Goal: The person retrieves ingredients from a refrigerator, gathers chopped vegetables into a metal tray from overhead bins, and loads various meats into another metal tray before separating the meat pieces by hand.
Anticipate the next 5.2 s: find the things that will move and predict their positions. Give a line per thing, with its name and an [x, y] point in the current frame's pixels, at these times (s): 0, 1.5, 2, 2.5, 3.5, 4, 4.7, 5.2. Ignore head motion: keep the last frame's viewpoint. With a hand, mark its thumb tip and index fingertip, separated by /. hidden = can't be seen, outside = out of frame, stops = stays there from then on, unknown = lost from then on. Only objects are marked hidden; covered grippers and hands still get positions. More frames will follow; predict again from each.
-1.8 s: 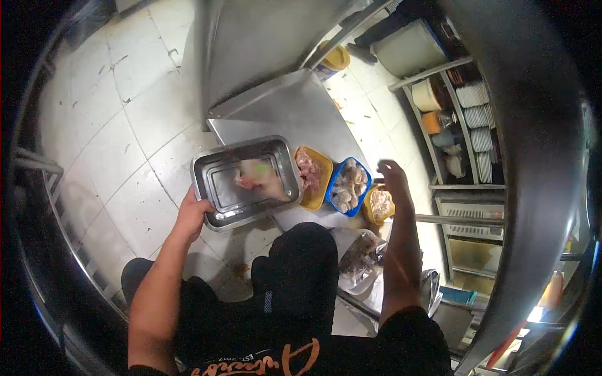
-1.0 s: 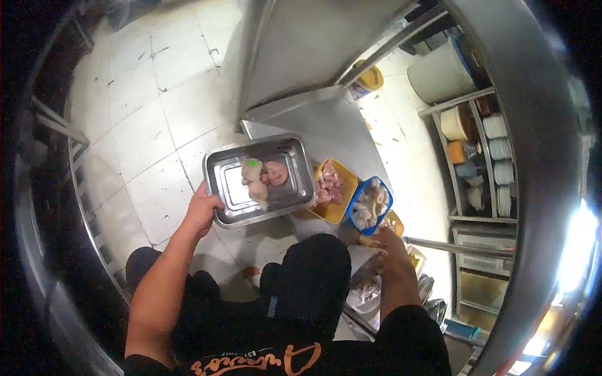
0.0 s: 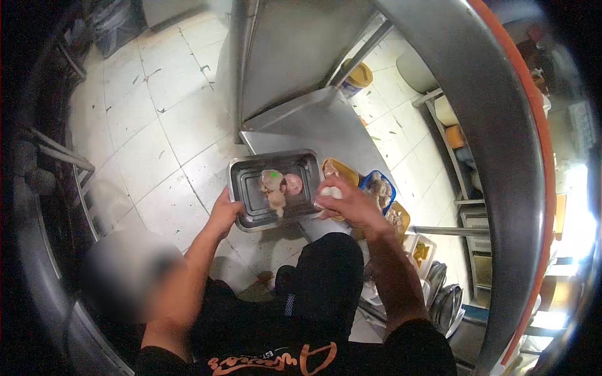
handful of white seafood chunks: [329, 194] [298, 202] [300, 206] [300, 203] stops
small portion of white seafood chunks: hidden [375, 200] [309, 194] [308, 190] [306, 187] stops
right hand: [320, 201]/[319, 189] [379, 201]/[377, 192] [317, 196]/[312, 189] [389, 221]/[389, 219] [382, 237]/[382, 236] [383, 242]/[383, 238] [374, 210]/[377, 213] [382, 186]/[388, 183]

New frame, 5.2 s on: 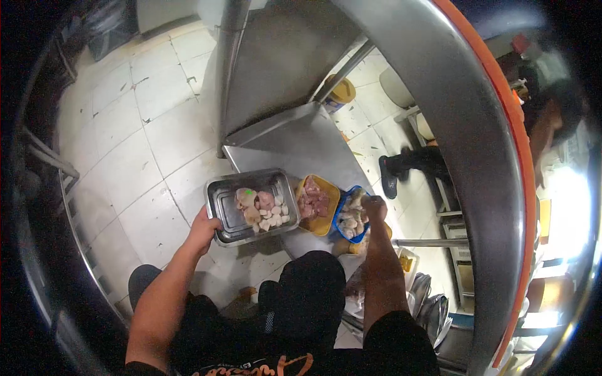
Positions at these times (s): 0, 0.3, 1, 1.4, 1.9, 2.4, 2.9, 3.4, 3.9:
rectangular metal tray: [252, 207] [251, 206] [244, 199] [244, 201] [246, 200] [195, 297] [539, 279] hidden hidden
handful of white seafood chunks: [274, 217] [274, 214] [269, 206] [268, 207] [270, 210] [232, 342] [518, 342] hidden hidden
small portion of white seafood chunks: [280, 203] [281, 201] [277, 188] [277, 187] [280, 194] hidden hidden hidden hidden
plastic bag of pale seafood: [357, 200] [348, 193] [265, 194] [266, 195] [269, 197] [345, 227] [566, 296] hidden hidden
plastic bag of red meat pieces: [313, 200] [313, 200] [320, 213] [335, 218] [323, 207] [284, 344] hidden hidden hidden
bag of pale meat with green sticker: [245, 198] [245, 199] [229, 195] [228, 197] [231, 193] [176, 291] hidden hidden hidden
bag of pink meat: [265, 200] [265, 199] [255, 191] hidden hidden hidden hidden hidden hidden
left hand: [220, 227]/[222, 208] [221, 229]/[222, 208] [218, 231]/[215, 208] [218, 232]/[215, 210] [218, 226]/[215, 206] [132, 350]/[127, 296] unknown
right hand: [362, 202]/[369, 198] [359, 192]/[355, 194] [324, 206]/[331, 202] [349, 206]/[341, 204] [343, 191]/[335, 188] [296, 333]/[297, 304] unknown

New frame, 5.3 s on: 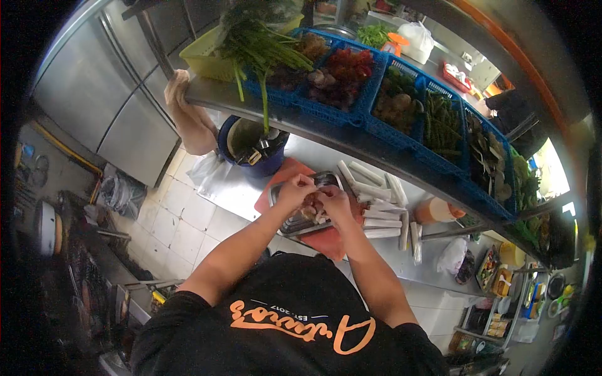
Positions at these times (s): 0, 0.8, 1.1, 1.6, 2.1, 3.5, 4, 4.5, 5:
left hand: [313, 187]/[311, 185] [309, 193]/[308, 192] [313, 185]/[314, 181] [313, 195]/[315, 189] [313, 195]/[314, 185] [315, 187]/[315, 186] [320, 186]/[319, 184] [312, 182]/[314, 172] [315, 178]/[317, 175]
right hand: [317, 194]/[318, 193] [317, 200]/[317, 195] [320, 197]/[321, 193] [318, 192]/[321, 193] [318, 192]/[320, 186] [324, 198]/[325, 196] [326, 194]/[327, 189] [319, 178]/[323, 181] [330, 190]/[332, 197]

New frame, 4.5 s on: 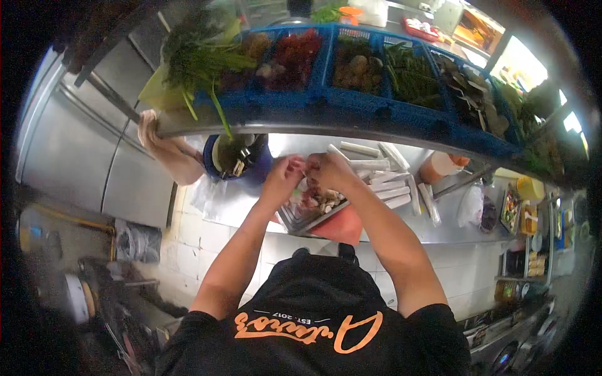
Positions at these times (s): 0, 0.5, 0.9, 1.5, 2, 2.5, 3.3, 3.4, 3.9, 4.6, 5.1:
bag of pale meat with green sticker: [296, 196] hidden hidden hidden hidden [329, 196] [327, 180] [323, 180] [311, 182] [315, 161] [319, 164]
left hand: [302, 174]/[301, 164] [304, 170]/[306, 166] [315, 169]/[318, 166] [317, 170]/[319, 166] [306, 193]/[309, 185] [323, 197]/[324, 188] [322, 186]/[320, 181] [318, 182]/[317, 179] [305, 171]/[307, 173] [309, 171]/[312, 157] [315, 175]/[310, 158]
right hand: [307, 168]/[312, 170] [321, 177]/[326, 183] [322, 177]/[329, 177] [321, 181]/[329, 171] [372, 276]/[373, 276] [369, 246]/[375, 242] [329, 183]/[333, 181] [327, 182]/[329, 180] [319, 185]/[317, 180] [319, 168]/[322, 159] [323, 167]/[321, 167]

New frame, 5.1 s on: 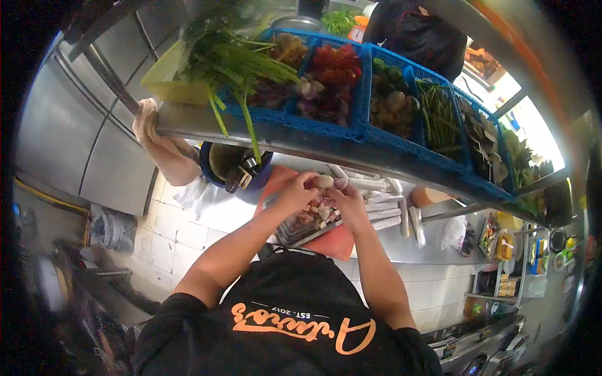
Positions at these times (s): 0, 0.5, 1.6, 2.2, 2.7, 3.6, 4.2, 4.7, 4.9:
bag of pale meat with green sticker: [325, 182] [322, 191] [315, 200] hidden hidden hidden hidden hidden hidden
left hand: [319, 193]/[316, 174] [313, 193]/[315, 184] [315, 200]/[315, 196] [305, 208]/[305, 201] [299, 206]/[301, 202] [314, 194]/[318, 197] [321, 203]/[317, 199] [308, 191]/[310, 191] [310, 193]/[313, 195]
right hand: [330, 187]/[327, 186] [325, 194]/[329, 186] [322, 197]/[328, 196] [329, 206]/[325, 195] [315, 203]/[321, 195] [319, 202]/[324, 199] [322, 195]/[322, 198] [315, 205]/[318, 199] [324, 200]/[324, 200]

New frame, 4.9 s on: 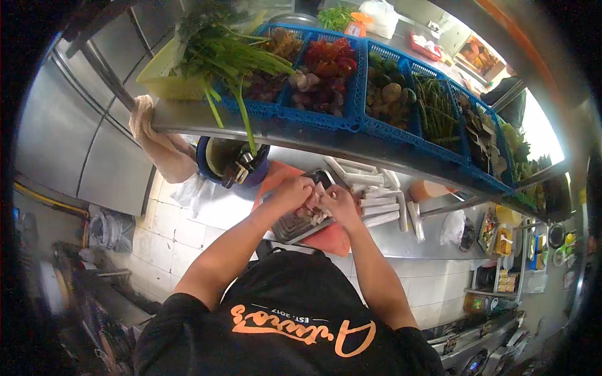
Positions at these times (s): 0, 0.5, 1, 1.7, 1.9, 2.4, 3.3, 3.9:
bag of pink meat: [315, 195] [309, 190] [311, 189] [316, 185] [317, 180] [317, 186] stops
left hand: [307, 188]/[310, 190] [304, 180]/[306, 187] [307, 174]/[310, 179] [311, 180]/[310, 177] [313, 172]/[312, 169] [319, 175]/[325, 175] [311, 175]/[317, 182] [314, 169]/[316, 174]
right hand: [322, 195]/[322, 195] [325, 189]/[322, 184] [317, 194]/[322, 187] [325, 177]/[330, 178] [326, 177]/[335, 173] [326, 180]/[329, 171] [318, 190]/[315, 187] [328, 184]/[323, 182]

